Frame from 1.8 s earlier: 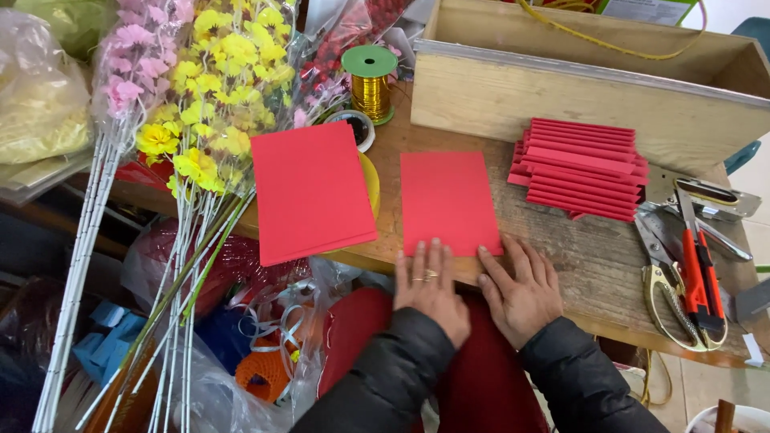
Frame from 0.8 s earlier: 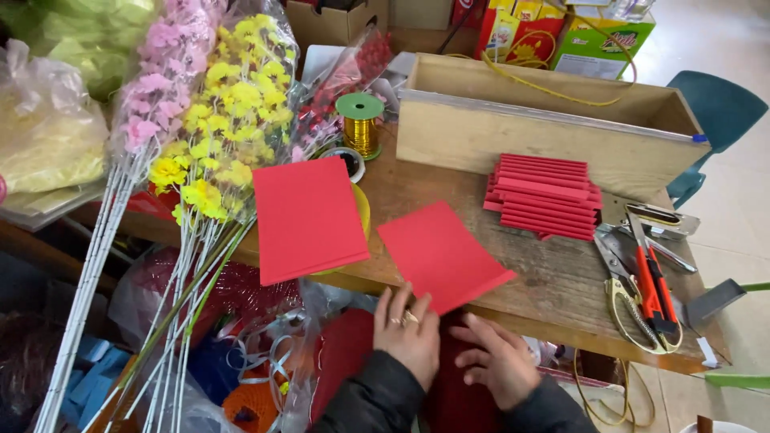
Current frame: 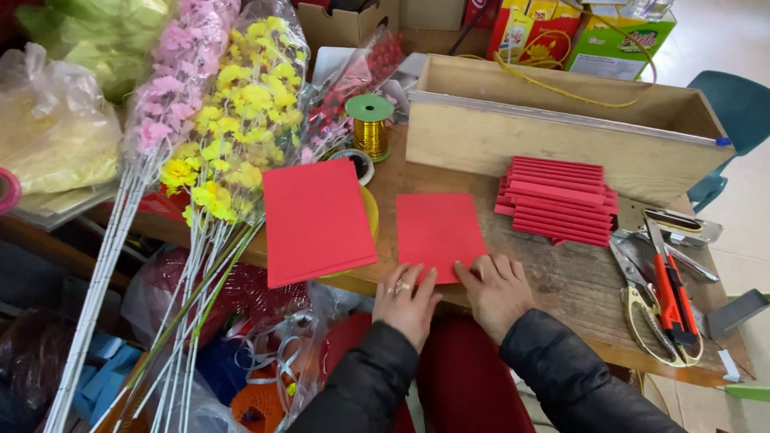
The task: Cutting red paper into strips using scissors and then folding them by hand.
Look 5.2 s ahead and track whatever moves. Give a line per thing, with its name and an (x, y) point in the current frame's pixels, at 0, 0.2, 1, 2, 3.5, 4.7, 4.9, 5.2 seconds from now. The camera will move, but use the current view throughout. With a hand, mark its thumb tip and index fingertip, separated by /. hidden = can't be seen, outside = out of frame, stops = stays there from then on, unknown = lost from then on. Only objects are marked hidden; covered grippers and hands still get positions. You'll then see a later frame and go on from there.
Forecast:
left hand: (437, 292)/(432, 272) (439, 283)/(438, 277) (434, 280)/(439, 270) (472, 314)/(446, 268) (465, 319)/(447, 269) (460, 320)/(447, 271) (455, 296)/(446, 272) (439, 284)/(441, 276)

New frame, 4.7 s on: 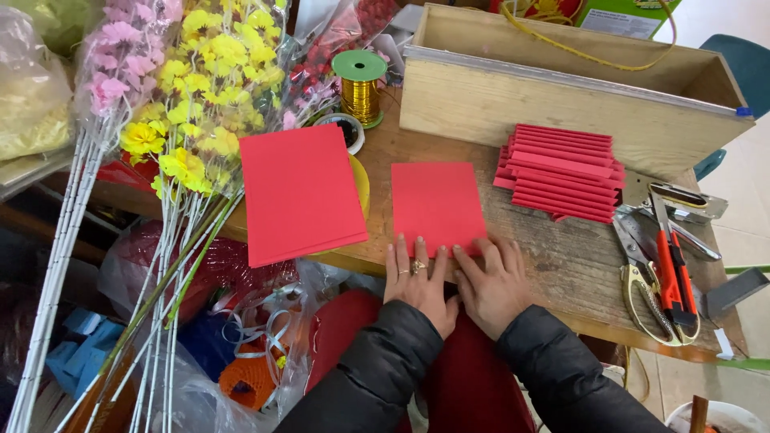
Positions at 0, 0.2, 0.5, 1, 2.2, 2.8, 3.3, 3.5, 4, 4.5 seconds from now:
left hand: (457, 299)/(445, 247) (452, 274)/(443, 249) (435, 260)/(437, 252) (432, 254)/(428, 251) (433, 252)/(426, 252) (436, 253)/(425, 253) (439, 251)/(424, 253) (439, 251)/(424, 253) (418, 253)/(410, 249) (400, 254)/(396, 252)
right hand: (458, 272)/(455, 248) (463, 261)/(454, 248) (465, 254)/(456, 247) (457, 251)/(458, 247) (443, 272)/(441, 246) (445, 276)/(442, 247) (491, 275)/(490, 252) (485, 273)/(496, 245) (444, 277)/(442, 250) (497, 278)/(501, 252)

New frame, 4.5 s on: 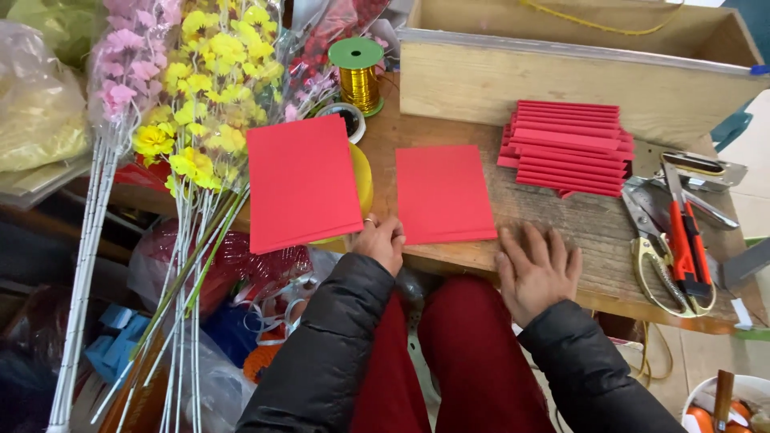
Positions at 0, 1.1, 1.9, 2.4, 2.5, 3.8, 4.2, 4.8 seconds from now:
red paper sheet with pleated edge: (444, 195) (443, 191) (465, 244) (447, 194) (443, 202) (453, 196) stops
left hand: (402, 239)/(398, 237) (477, 278)/(455, 234) (471, 308)/(478, 281) (419, 262)/(408, 246) (449, 259)/(438, 237) (441, 238)/(454, 231) (446, 239)/(451, 238) (455, 263)/(453, 234)
right hand: (499, 257)/(503, 232) (480, 266)/(492, 233) (485, 289)/(480, 289) (464, 235)/(459, 217) (457, 247)/(455, 234) (479, 227)/(472, 222) (481, 235)/(476, 234) (496, 238)/(483, 234)

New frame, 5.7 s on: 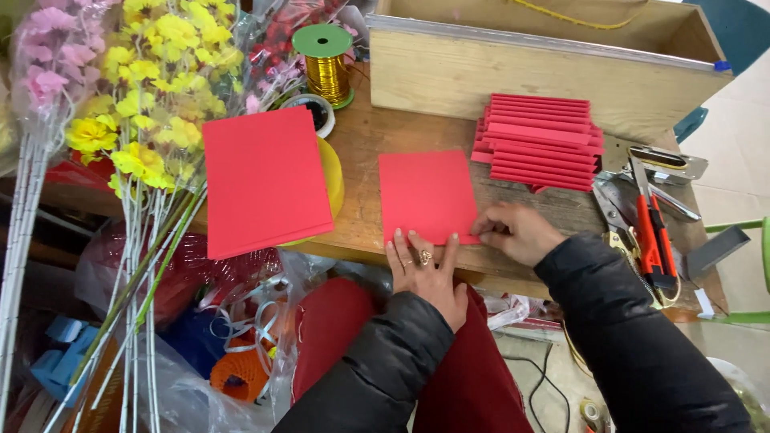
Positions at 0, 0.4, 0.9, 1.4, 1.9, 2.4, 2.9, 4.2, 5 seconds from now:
left hand: (464, 289)/(454, 235) (463, 289)/(454, 235) (463, 292)/(453, 237) (460, 290)/(453, 236) (459, 290)/(452, 235) (454, 290)/(451, 237) (451, 292)/(449, 238) (381, 291)/(397, 237) (368, 294)/(385, 236)
right hand: (482, 241)/(477, 234) (482, 241)/(476, 235) (480, 241)/(477, 236) (484, 239)/(477, 236) (479, 239)/(468, 233) (469, 239)/(465, 233) (465, 254)/(459, 236) (484, 263)/(482, 238) (391, 265)/(397, 236)

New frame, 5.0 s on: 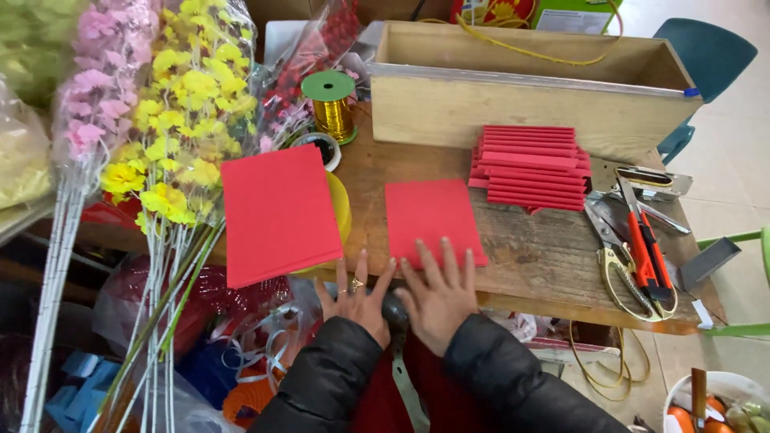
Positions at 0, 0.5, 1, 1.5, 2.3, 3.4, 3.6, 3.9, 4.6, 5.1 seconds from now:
red paper sheet with pleated edge: (433, 224) (434, 225) (427, 262) (444, 239) (437, 217) stops
left hand: (379, 317)/(393, 261) (385, 312)/(395, 263) (436, 321)/(440, 312) (432, 301)/(424, 276) (432, 255)/(429, 254) (430, 277)/(427, 253) (448, 285)/(437, 253) (458, 297)/(439, 255) (454, 304)/(434, 256) (405, 290)/(408, 254)
right hand: (400, 288)/(404, 260) (494, 308)/(508, 273) (455, 299)/(457, 282) (463, 273)/(455, 248) (459, 251)/(457, 247) (458, 253)/(459, 250) (463, 252)/(462, 250) (475, 249)/(472, 247) (454, 279)/(441, 256) (448, 279)/(442, 257)

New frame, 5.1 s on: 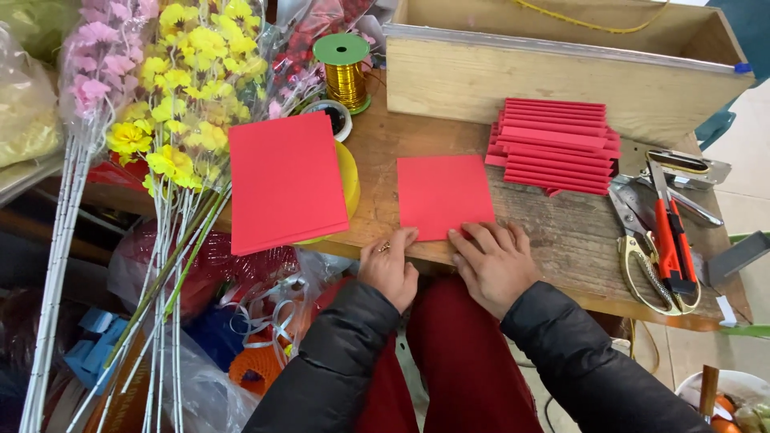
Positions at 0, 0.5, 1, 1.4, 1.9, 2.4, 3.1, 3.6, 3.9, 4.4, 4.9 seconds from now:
red paper sheet with pleated edge: (445, 197) (445, 197) (445, 198) (446, 196) (448, 213) (479, 182) (437, 205) stops
left hand: (410, 267)/(415, 231) (409, 272)/(414, 232) (459, 294)/(471, 228) (401, 295)/(407, 231) (409, 270)/(409, 259) (435, 310)/(425, 287) (430, 245)/(430, 241) (431, 239)/(423, 238) (432, 238)/(423, 237) (430, 241)/(421, 240) (472, 283)/(444, 234)
right hand: (455, 259)/(451, 236) (470, 253)/(470, 235) (494, 251)/(496, 236) (496, 251)/(495, 235) (489, 286)/(488, 270) (507, 238)/(502, 208) (467, 251)/(462, 240) (464, 232)/(462, 229) (463, 233)/(463, 230) (462, 236)/(464, 233) (484, 230)/(479, 225)

